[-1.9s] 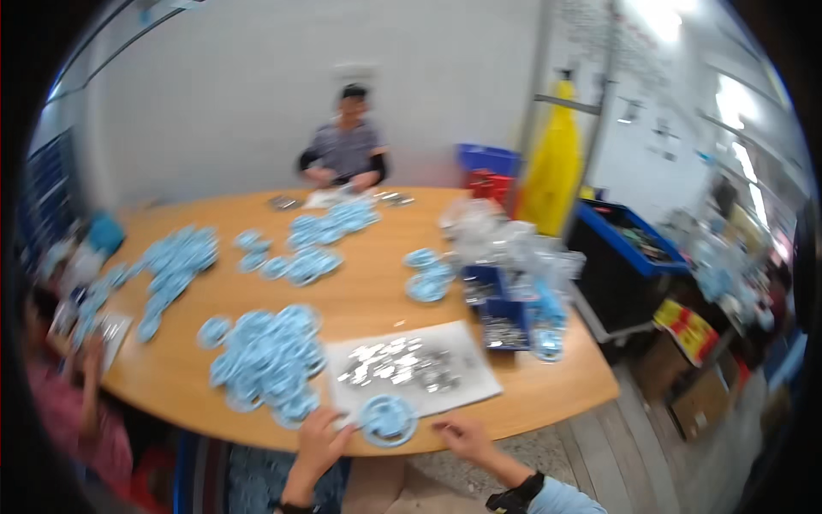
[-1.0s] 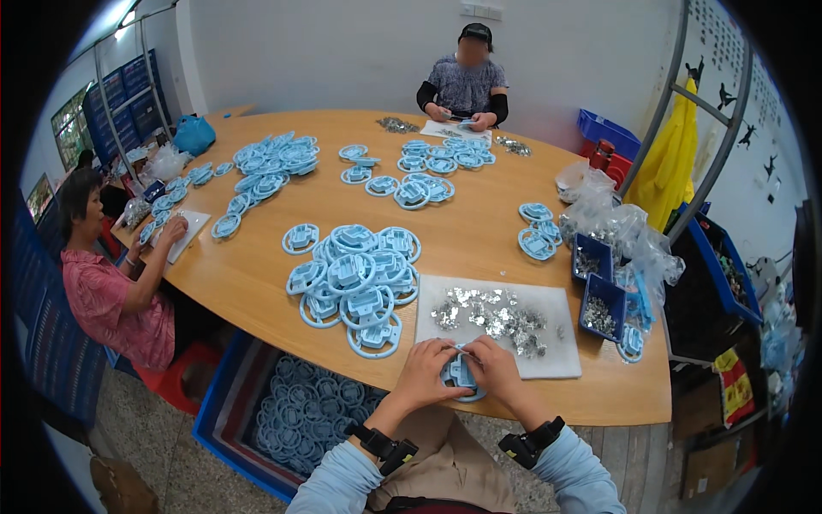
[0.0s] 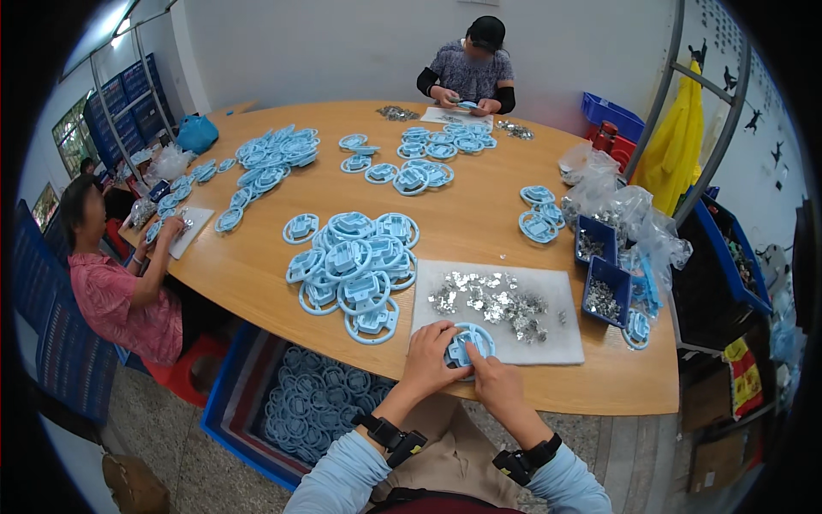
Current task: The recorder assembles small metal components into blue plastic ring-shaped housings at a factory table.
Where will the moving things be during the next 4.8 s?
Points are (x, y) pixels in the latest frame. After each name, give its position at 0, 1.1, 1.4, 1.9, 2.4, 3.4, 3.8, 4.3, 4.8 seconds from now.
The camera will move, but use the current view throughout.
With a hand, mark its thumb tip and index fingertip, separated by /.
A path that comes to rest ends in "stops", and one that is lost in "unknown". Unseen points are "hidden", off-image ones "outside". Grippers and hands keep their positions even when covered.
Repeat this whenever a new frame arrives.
light blue plastic ring housing: (467, 350) (474, 361) (473, 378) (465, 363) (462, 353) (466, 355) (465, 353) (462, 360) (413, 408)
thin metal pick tool: hidden (510, 359) (502, 355) (545, 333) (549, 307) (469, 328) (470, 331) (476, 320) (422, 380)
left hand: (467, 365)/(457, 330) (479, 382)/(467, 339) (470, 362)/(472, 361) (468, 348)/(466, 348) (463, 335)/(452, 323) (471, 375)/(462, 332) (471, 370)/(461, 330) (478, 376)/(459, 338) (407, 394)/(411, 387)
right hand: (477, 369)/(470, 345) (495, 355)/(500, 340) (493, 367)/(489, 361) (544, 333)/(543, 328) (564, 317)/(562, 319) (476, 343)/(476, 334) (470, 348)/(471, 335) (471, 352)/(472, 328) (419, 401)/(414, 375)

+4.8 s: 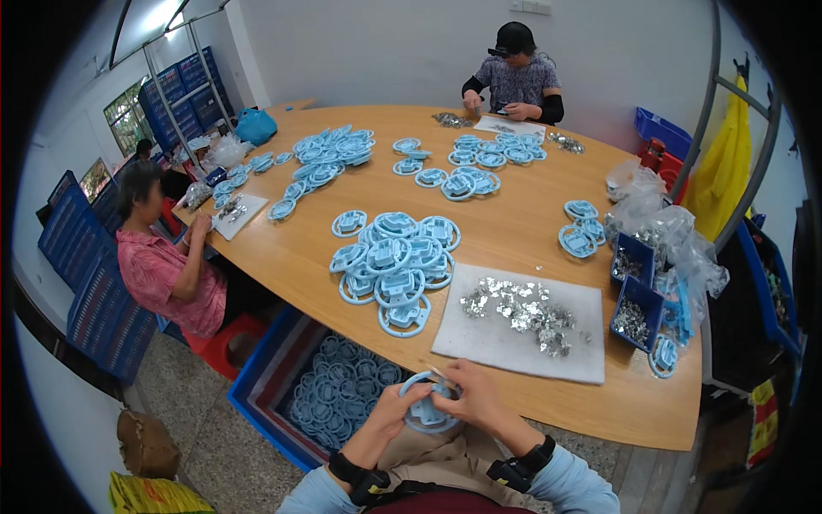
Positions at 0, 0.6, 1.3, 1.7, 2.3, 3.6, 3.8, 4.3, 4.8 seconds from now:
light blue plastic ring housing: (405, 315) (405, 315) (401, 348) (476, 343) (480, 357) (499, 358) stops
thin metal pick tool: (442, 377) (483, 358) (486, 306) (501, 319) (527, 343) (508, 335) (501, 330) (511, 337) (493, 332)
left hand: (427, 388)/(433, 383) (412, 356)/(399, 329) (390, 368)/(390, 360) (464, 362)/(467, 357) (483, 375)/(481, 337) (492, 339)/(493, 334) (490, 343)/(492, 337) (494, 358)/(496, 339) (492, 355)/(496, 338)
right hand: (435, 396)/(436, 371) (484, 370)/(485, 366) (488, 315)/(491, 312) (524, 342)/(527, 340) (524, 347)/(525, 343) (505, 343)/(507, 335) (504, 346)/(507, 338) (507, 344)/(504, 333) (504, 348)/(504, 340)

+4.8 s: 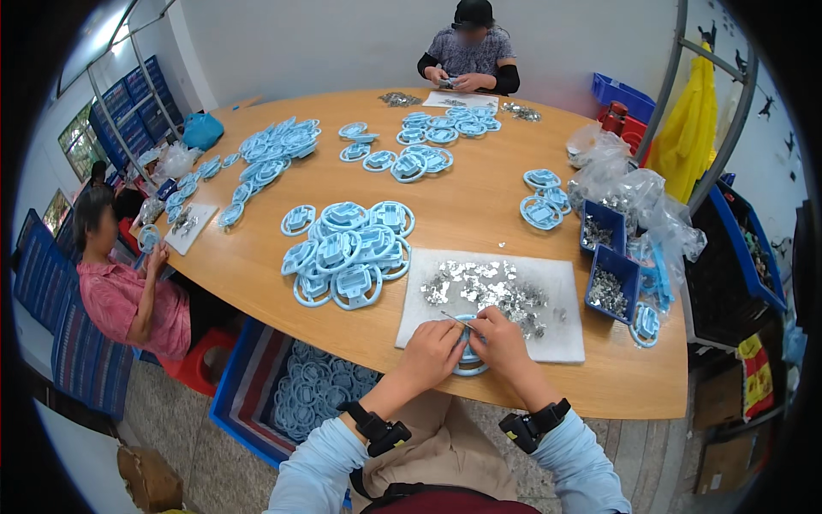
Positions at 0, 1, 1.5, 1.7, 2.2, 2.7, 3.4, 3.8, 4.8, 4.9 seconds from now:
light blue plastic ring housing: (467, 348) (468, 345) (466, 349) (472, 363) (461, 391) (456, 343) (469, 358) (473, 350) stops
thin metal pick tool: (459, 321) (481, 328) (494, 332) (488, 331) (475, 351) (511, 324) (467, 321) hidden hidden hidden
left hand: (461, 346)/(462, 327) (471, 360)/(463, 323) (475, 368)/(459, 323) (482, 381)/(469, 336) (459, 381)/(463, 380) (445, 348)/(450, 342) (475, 375)/(467, 330) (480, 369)/(473, 328) (480, 364)/(466, 327) (475, 364)/(462, 328)
right hand: (473, 336)/(471, 328) (481, 361)/(473, 339) (491, 345)/(496, 325) (479, 348)/(485, 327) (468, 382)/(472, 356) (513, 334)/(517, 332) (475, 338)/(477, 332) (482, 353)/(482, 339) (490, 373)/(485, 345) (484, 371)/(479, 344)

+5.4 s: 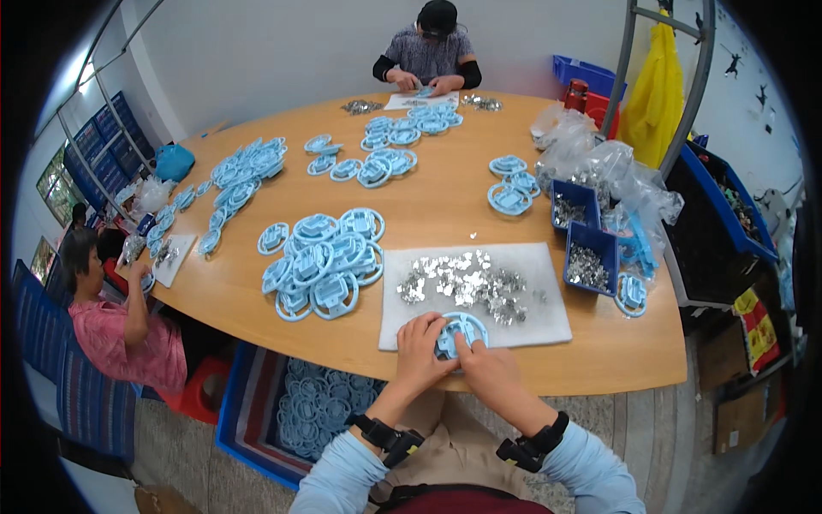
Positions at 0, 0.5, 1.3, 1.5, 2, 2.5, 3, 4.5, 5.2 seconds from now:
light blue plastic ring housing: (460, 341) (462, 345) (443, 343) (440, 340) (444, 342) (446, 342) (448, 342) (430, 362) (367, 409)
thin metal pick tool: hidden (490, 317) (514, 318) (542, 287) (526, 288) (487, 311) (479, 320) (435, 316) (421, 338)
left hand: (459, 352)/(446, 319) (473, 366)/(451, 324) (438, 328)/(439, 325) (439, 325)/(429, 317) (446, 337)/(439, 325) (471, 335)/(464, 330) (459, 331)/(458, 325) (419, 352)/(416, 338) (355, 399)/(361, 394)
right hand: (471, 358)/(465, 335) (490, 328)/(490, 310) (510, 322)/(508, 311) (545, 300)/(545, 297) (529, 291)/(533, 288) (473, 325)/(476, 321) (466, 326)/(464, 321) (435, 348)/(433, 324) (376, 410)/(366, 383)

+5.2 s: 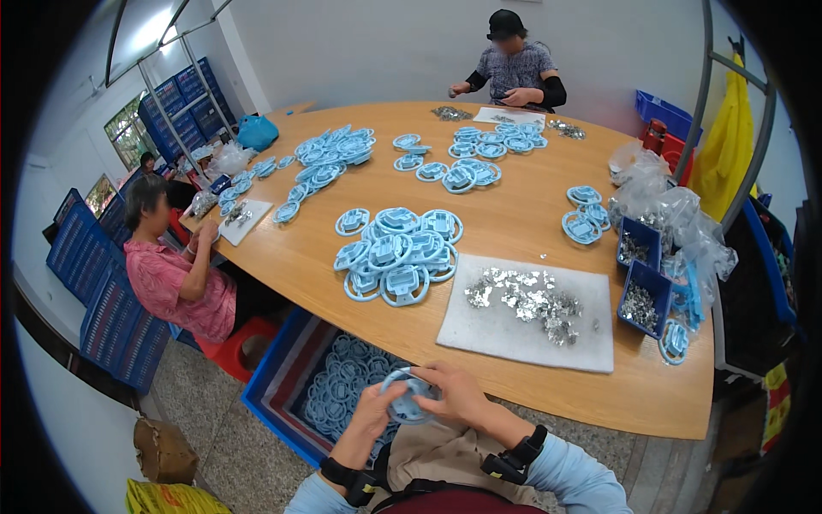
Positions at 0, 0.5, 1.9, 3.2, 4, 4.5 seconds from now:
light blue plastic ring housing: (405, 285) (405, 285) (499, 346) (497, 354) stops
thin metal pick tool: (478, 340) (463, 354) (539, 301) (487, 332) (479, 316) (476, 317)
left hand: (401, 385)/(407, 382) (396, 315)/(388, 301) (508, 369)/(500, 335) (503, 373)/(494, 329) (496, 358)/(490, 323) (491, 359)/(487, 325)
right hand: (419, 398)/(417, 371) (467, 367)/(467, 357) (537, 309)/(537, 308) (505, 343)/(507, 338) (494, 332)/(498, 332) (492, 334)/(494, 334)

